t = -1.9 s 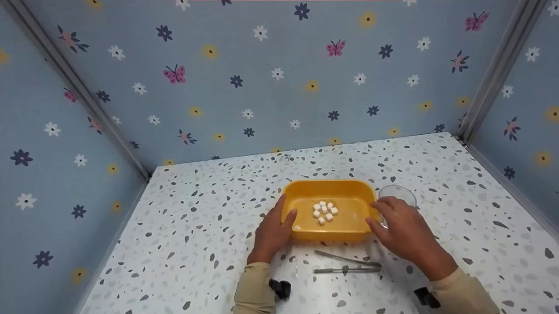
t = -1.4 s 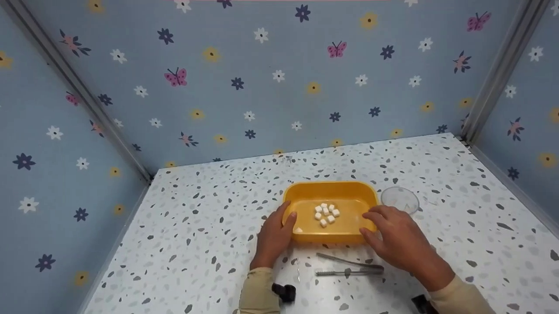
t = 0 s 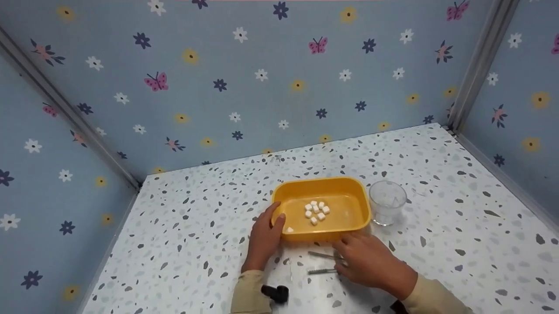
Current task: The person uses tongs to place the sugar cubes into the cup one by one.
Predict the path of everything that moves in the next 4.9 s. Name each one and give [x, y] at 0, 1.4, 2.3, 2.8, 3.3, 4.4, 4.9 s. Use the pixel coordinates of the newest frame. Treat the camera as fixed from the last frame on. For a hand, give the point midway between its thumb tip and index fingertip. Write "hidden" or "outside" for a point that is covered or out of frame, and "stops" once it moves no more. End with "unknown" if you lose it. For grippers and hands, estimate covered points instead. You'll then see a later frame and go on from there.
metal tongs: [335, 264] [338, 259] [343, 235] [347, 216] [350, 212] [344, 211] [343, 211]
right hand: [330, 256] [340, 260] [346, 240] [349, 221] [354, 218] [343, 212] [342, 212]

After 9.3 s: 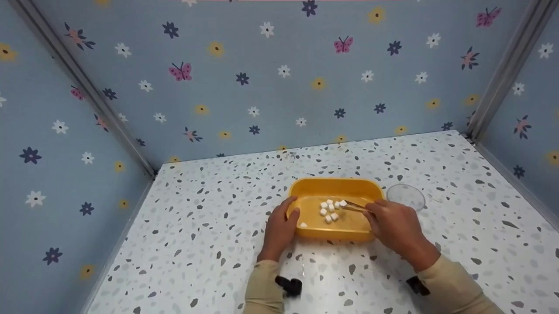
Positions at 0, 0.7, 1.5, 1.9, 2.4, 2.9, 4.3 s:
metal tongs: [362, 208] [364, 206] [374, 197] [376, 195] [389, 189] [394, 185] [421, 180]
white sugar cube: [343, 203] [344, 200] [353, 191] [355, 188] [366, 181] [372, 177] [398, 174]
right hand: [359, 209] [361, 206] [370, 197] [374, 194] [387, 189] [394, 187] [422, 182]

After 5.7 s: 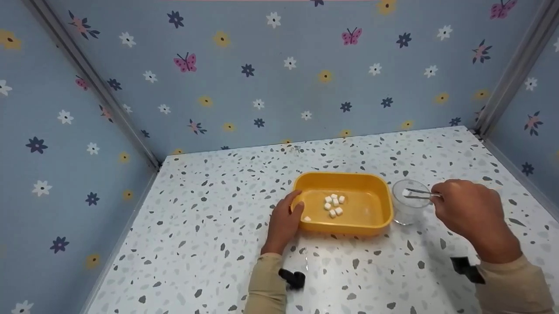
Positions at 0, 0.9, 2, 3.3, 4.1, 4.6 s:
metal tongs: [426, 194] [420, 200] [416, 203] [420, 184] [394, 188] [390, 193]
right hand: [427, 195] [421, 198] [418, 203] [422, 186] [393, 185] [383, 190]

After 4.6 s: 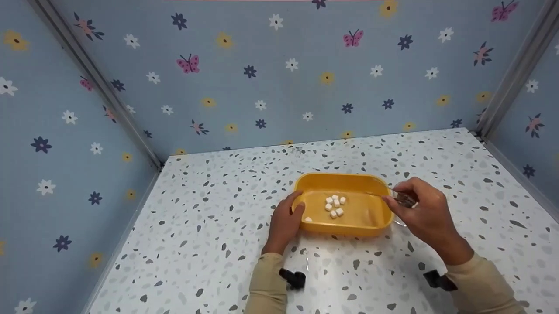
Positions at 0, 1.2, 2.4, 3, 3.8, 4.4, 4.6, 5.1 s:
metal tongs: [390, 194] [370, 199] [380, 212] [384, 219] [360, 213] stops
right hand: [384, 191] [363, 190] [368, 216] [372, 221] [355, 213] stops

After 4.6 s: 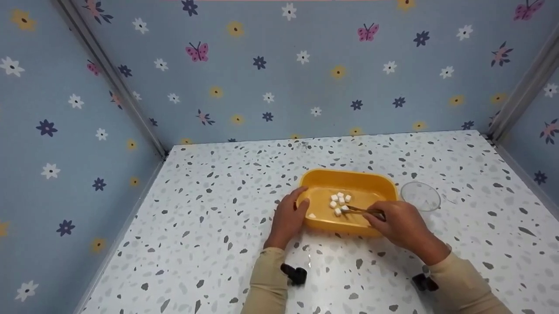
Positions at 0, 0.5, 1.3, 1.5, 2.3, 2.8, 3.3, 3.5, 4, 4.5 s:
right hand: [358, 212] [359, 212] [361, 215] [362, 214] [362, 212] [365, 210] [366, 211] [367, 210] [368, 209] [370, 207]

